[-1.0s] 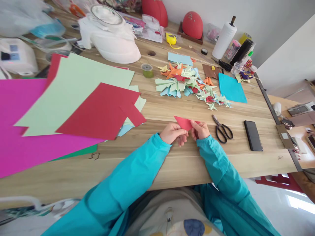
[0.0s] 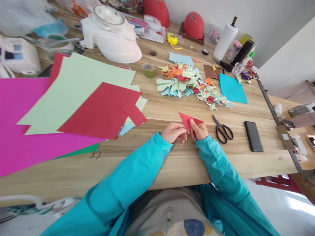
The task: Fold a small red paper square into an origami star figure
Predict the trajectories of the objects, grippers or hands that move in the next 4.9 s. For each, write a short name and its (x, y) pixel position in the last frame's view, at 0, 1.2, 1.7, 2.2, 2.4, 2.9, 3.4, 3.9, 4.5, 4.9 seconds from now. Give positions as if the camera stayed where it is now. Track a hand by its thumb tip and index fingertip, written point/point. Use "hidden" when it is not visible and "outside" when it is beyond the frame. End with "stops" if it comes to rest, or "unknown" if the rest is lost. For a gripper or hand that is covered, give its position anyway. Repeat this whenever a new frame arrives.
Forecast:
left hand: (189, 131)/(188, 133) (191, 127)/(188, 131) (190, 127)/(184, 131) (190, 124)/(185, 129) (190, 125)/(184, 130) (184, 120)/(181, 126) (178, 115)/(177, 122) (184, 120)/(182, 123) (188, 124)/(184, 127) (186, 123)/(181, 130)
right hand: (191, 119)/(191, 135) (202, 115)/(195, 128) (188, 125)/(187, 132) (187, 125)/(189, 131) (187, 126)/(187, 132) (185, 126)/(185, 132) stops

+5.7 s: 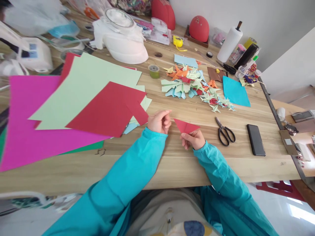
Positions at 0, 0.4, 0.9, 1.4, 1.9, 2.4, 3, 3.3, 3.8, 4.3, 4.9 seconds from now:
small folded red paper: (186, 127) (191, 124) (193, 121) (192, 121) (188, 124) (186, 125) (188, 123) (188, 123) (188, 122) (188, 122) (189, 115)
left hand: (171, 111)/(172, 111) (185, 119)/(180, 122) (191, 126)/(189, 128) (187, 121)/(185, 125) (182, 117)/(179, 122) (171, 111)/(172, 111) (184, 117)/(179, 126) (183, 116)/(178, 123) (193, 128)/(188, 134) (192, 128)/(188, 134) (188, 120)/(186, 114)
right hand: (182, 133)/(181, 139) (187, 131)/(186, 136) (188, 127)/(187, 136) (186, 128)/(184, 133) (183, 131)/(182, 136) (182, 132)/(180, 137) (184, 130)/(182, 136) (190, 124)/(189, 129) (195, 122)/(194, 129) (204, 118)/(196, 121) (196, 122)/(194, 119)

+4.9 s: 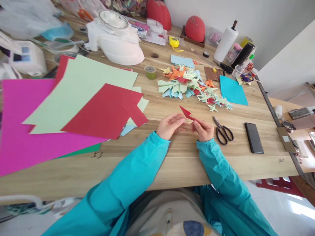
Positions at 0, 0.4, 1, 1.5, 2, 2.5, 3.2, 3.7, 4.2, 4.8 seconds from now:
small folded red paper: (187, 115) (183, 116) (190, 126) (190, 125) (188, 124) (188, 125) (190, 125) (189, 125) (187, 128) (189, 129)
left hand: (186, 120)/(184, 114) (183, 118)/(183, 113) (190, 128)/(190, 120) (190, 127)/(190, 120) (189, 128)/(189, 119) (190, 130)/(190, 119) (188, 127)/(187, 116) (188, 129)/(188, 118) (184, 120)/(184, 120) (188, 124)/(189, 123)
right hand: (194, 122)/(192, 119) (186, 127)/(184, 122) (188, 125)/(190, 124) (190, 123)/(191, 124) (191, 125)/(193, 122) (189, 127)/(189, 127) (189, 126)/(190, 124) (190, 125)/(190, 122) (191, 128)/(186, 123) (193, 128)/(188, 122)

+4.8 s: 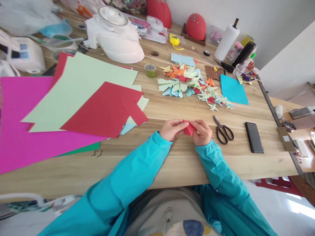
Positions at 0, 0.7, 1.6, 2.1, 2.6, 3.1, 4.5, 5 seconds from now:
small folded red paper: (189, 128) (184, 126) (182, 126) (182, 127) (185, 130) (187, 129) (190, 126) (189, 129)
left hand: (189, 123)/(190, 122) (188, 123)/(188, 119) (184, 118)/(186, 120) (186, 121)/(186, 120) (190, 127)/(189, 125) (192, 130)/(190, 128) (190, 126)/(189, 121) (189, 125)/(190, 125)
right hand: (194, 127)/(188, 121) (188, 125)/(188, 122) (186, 126)/(187, 126) (186, 127)/(187, 126) (188, 125)/(189, 124) (190, 124)/(192, 124) stops

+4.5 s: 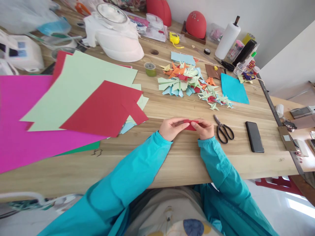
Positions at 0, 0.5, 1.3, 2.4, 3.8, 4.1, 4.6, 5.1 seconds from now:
small folded red paper: (190, 125) (189, 128) (184, 127) (181, 129) (190, 121) (188, 123) (189, 119) (190, 122)
left hand: (191, 125)/(190, 120) (189, 124)/(190, 124) (186, 121)/(185, 119) (185, 119)/(182, 121) (188, 122)/(189, 119) (185, 122)/(187, 121) (183, 116)/(184, 116) (188, 121)/(187, 121)
right hand: (192, 123)/(193, 122) (191, 123)/(191, 124) (188, 125)/(187, 124) (188, 125)/(187, 128) (192, 122)/(194, 121) (193, 122)/(194, 121) (193, 122)/(198, 117) (188, 125)/(191, 126)

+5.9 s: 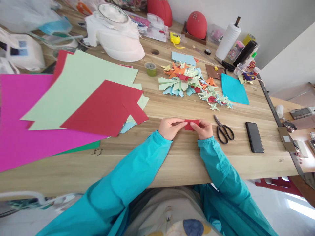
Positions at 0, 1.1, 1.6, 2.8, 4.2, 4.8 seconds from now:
small folded red paper: (191, 125) (189, 124) (185, 119) (187, 118) (190, 120) (190, 120)
left hand: (188, 123)/(187, 121) (187, 122)/(186, 117) (184, 118)/(181, 108) (188, 125)/(186, 116) (188, 124)/(187, 121) (190, 123)/(183, 124)
right hand: (190, 123)/(191, 124) (191, 122)/(191, 126) (192, 121)/(191, 124) (191, 123)/(193, 118) (191, 122)/(190, 122) (192, 121)/(193, 122)

